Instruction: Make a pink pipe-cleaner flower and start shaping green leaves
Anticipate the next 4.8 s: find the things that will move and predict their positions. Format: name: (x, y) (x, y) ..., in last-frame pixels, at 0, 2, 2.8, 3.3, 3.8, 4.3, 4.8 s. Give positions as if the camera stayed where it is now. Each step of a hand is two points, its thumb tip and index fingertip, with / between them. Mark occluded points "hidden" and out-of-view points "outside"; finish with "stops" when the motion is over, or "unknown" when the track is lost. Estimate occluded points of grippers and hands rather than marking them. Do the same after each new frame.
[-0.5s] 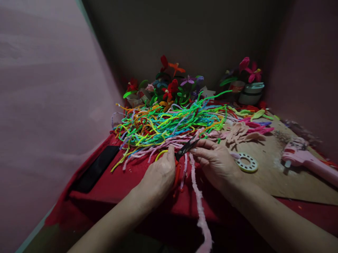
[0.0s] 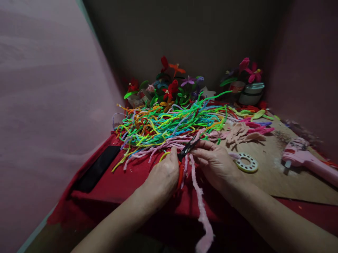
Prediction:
scissors with red and yellow handles: (180, 157) (175, 154) (178, 155) (179, 157) (176, 149) (172, 138) (170, 135)
pale pink pipe cleaner: (199, 191) (171, 174) (169, 164) (169, 165) (171, 170) (190, 196) (188, 197)
left hand: (169, 167)/(175, 148) (177, 165)/(183, 150) (178, 170)/(187, 155) (179, 169)/(182, 157) unknown
right hand: (190, 152)/(192, 144) (195, 140)/(195, 140) (195, 144)/(196, 142) (195, 142)/(196, 141) (194, 142)/(195, 142) (187, 154)/(188, 144) (183, 159)/(185, 158)

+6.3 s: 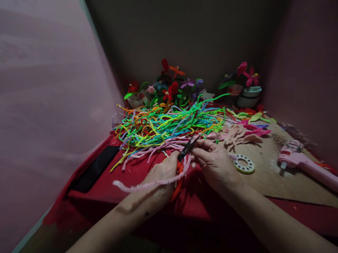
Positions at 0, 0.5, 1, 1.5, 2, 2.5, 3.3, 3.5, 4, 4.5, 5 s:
scissors with red and yellow handles: (181, 157) (177, 149) (172, 138) (179, 141) (175, 158) (177, 162) (179, 162) (179, 163) (175, 151) (175, 151) (173, 149)
pale pink pipe cleaner: (170, 181) (169, 176) (175, 189) (178, 194) (188, 195) (180, 184) (179, 187) (180, 188) (181, 185) (182, 173) (187, 160)
left hand: (181, 166)/(185, 160) (179, 161)/(178, 150) (190, 149)/(184, 134) (195, 154)/(188, 139) (170, 169)/(179, 152) (168, 172)/(175, 156) (172, 172)/(177, 161) (178, 174)/(181, 168) (177, 163)/(178, 155) (187, 168)/(186, 162) (182, 166)/(183, 159)
right hand: (190, 149)/(190, 144) (188, 153)/(189, 150) (187, 155)/(190, 151) (191, 146)/(192, 150) (196, 142)/(197, 143) (195, 144)/(195, 145) (196, 142)/(197, 143) (196, 141)/(197, 143) (193, 144)/(195, 147) (201, 139)/(204, 141) (210, 134)/(217, 133)

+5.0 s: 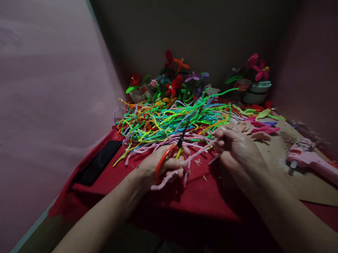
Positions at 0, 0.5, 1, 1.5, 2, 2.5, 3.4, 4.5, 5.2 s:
scissors with red and yellow handles: (178, 145) (175, 141) (174, 141) (175, 140) (173, 139) (175, 140) (171, 158) (167, 156) (172, 159)
pale pink pipe cleaner: (193, 157) (193, 145) (204, 145) (208, 142) (204, 137) (205, 136) (212, 136) (212, 135) (215, 136)
left hand: (188, 162)/(188, 155) (189, 158)/(185, 154) (185, 161)/(188, 151) (188, 158)/(188, 153) (187, 157)/(186, 142) (190, 156)/(184, 141) (161, 165)/(168, 147) (161, 165)/(165, 160) (162, 163)/(168, 158)
right hand: (217, 130)/(225, 129) (193, 142)/(190, 143) (187, 152)/(188, 153) (189, 149)/(189, 155) (193, 143)/(196, 149) (194, 143)/(197, 147) (200, 139)/(199, 143) (201, 138)/(202, 142) (198, 143)/(201, 146)

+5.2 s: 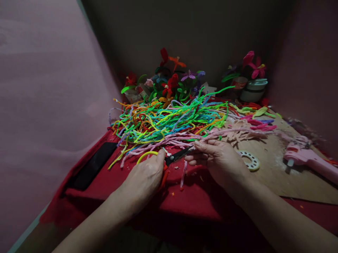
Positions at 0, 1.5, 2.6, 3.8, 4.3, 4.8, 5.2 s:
scissors with red and yellow handles: (167, 161) (168, 163) (135, 153) stops
pale pink pipe cleaner: (211, 136) (212, 136) (194, 130) (188, 136) (194, 125) (191, 133) (181, 134)
left hand: (158, 165)/(165, 159) (158, 168)/(165, 165) (181, 138)/(187, 132) (169, 120)/(172, 120) (193, 119)/(199, 125) (193, 127)/(192, 131) (176, 117)/(172, 121)
right hand: (194, 144)/(197, 147) (193, 145)/(197, 148) (185, 130)/(189, 130) (211, 118)/(209, 118) (205, 117)/(195, 135) (195, 123)/(190, 141) (183, 139)/(180, 141)

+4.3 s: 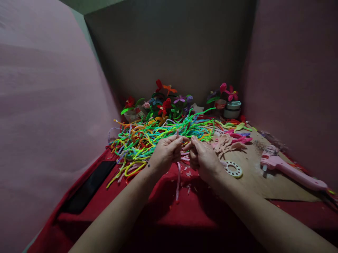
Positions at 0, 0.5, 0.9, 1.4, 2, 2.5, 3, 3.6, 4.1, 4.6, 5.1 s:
pale pink pipe cleaner: (185, 141) (184, 148) (175, 149) (174, 150) (173, 152) (178, 142) (176, 145) (177, 145) (177, 146) (178, 146) (181, 146)
left hand: (183, 137)/(189, 141) (185, 143)/(184, 146) (170, 135)/(168, 139) (166, 134)/(163, 138) (167, 132)/(167, 136) (171, 136)/(174, 137) (183, 145)/(181, 151) (182, 144)/(182, 145) (183, 145)/(182, 148) (183, 144)/(180, 152) (182, 150)/(185, 150)
right hand: (193, 135)/(187, 149) (186, 139)/(183, 155) (177, 153)/(175, 155) (177, 155)/(178, 155) (174, 159)/(175, 160) (182, 151)/(183, 152) (177, 156)/(178, 158) (178, 154)/(179, 157) (179, 155)/(180, 163) (180, 152)/(185, 160) (183, 153)/(186, 158)

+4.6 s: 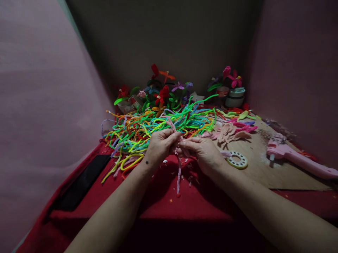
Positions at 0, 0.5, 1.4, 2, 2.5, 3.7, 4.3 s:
pale pink pipe cleaner: (177, 136) (181, 136) (179, 139) (178, 147) (181, 137) (179, 152) (179, 158)
left hand: (183, 133)/(180, 142) (183, 140)/(185, 140) (179, 148)/(175, 153) (180, 143)/(183, 141) (180, 140)/(176, 147) (180, 141)/(177, 147) (183, 145)/(181, 145)
right hand: (180, 143)/(186, 151) (184, 144)/(187, 148) (182, 149)/(180, 157) (181, 143)/(182, 150) (179, 146)/(177, 152) (178, 148)/(181, 158) (179, 152)/(181, 157)

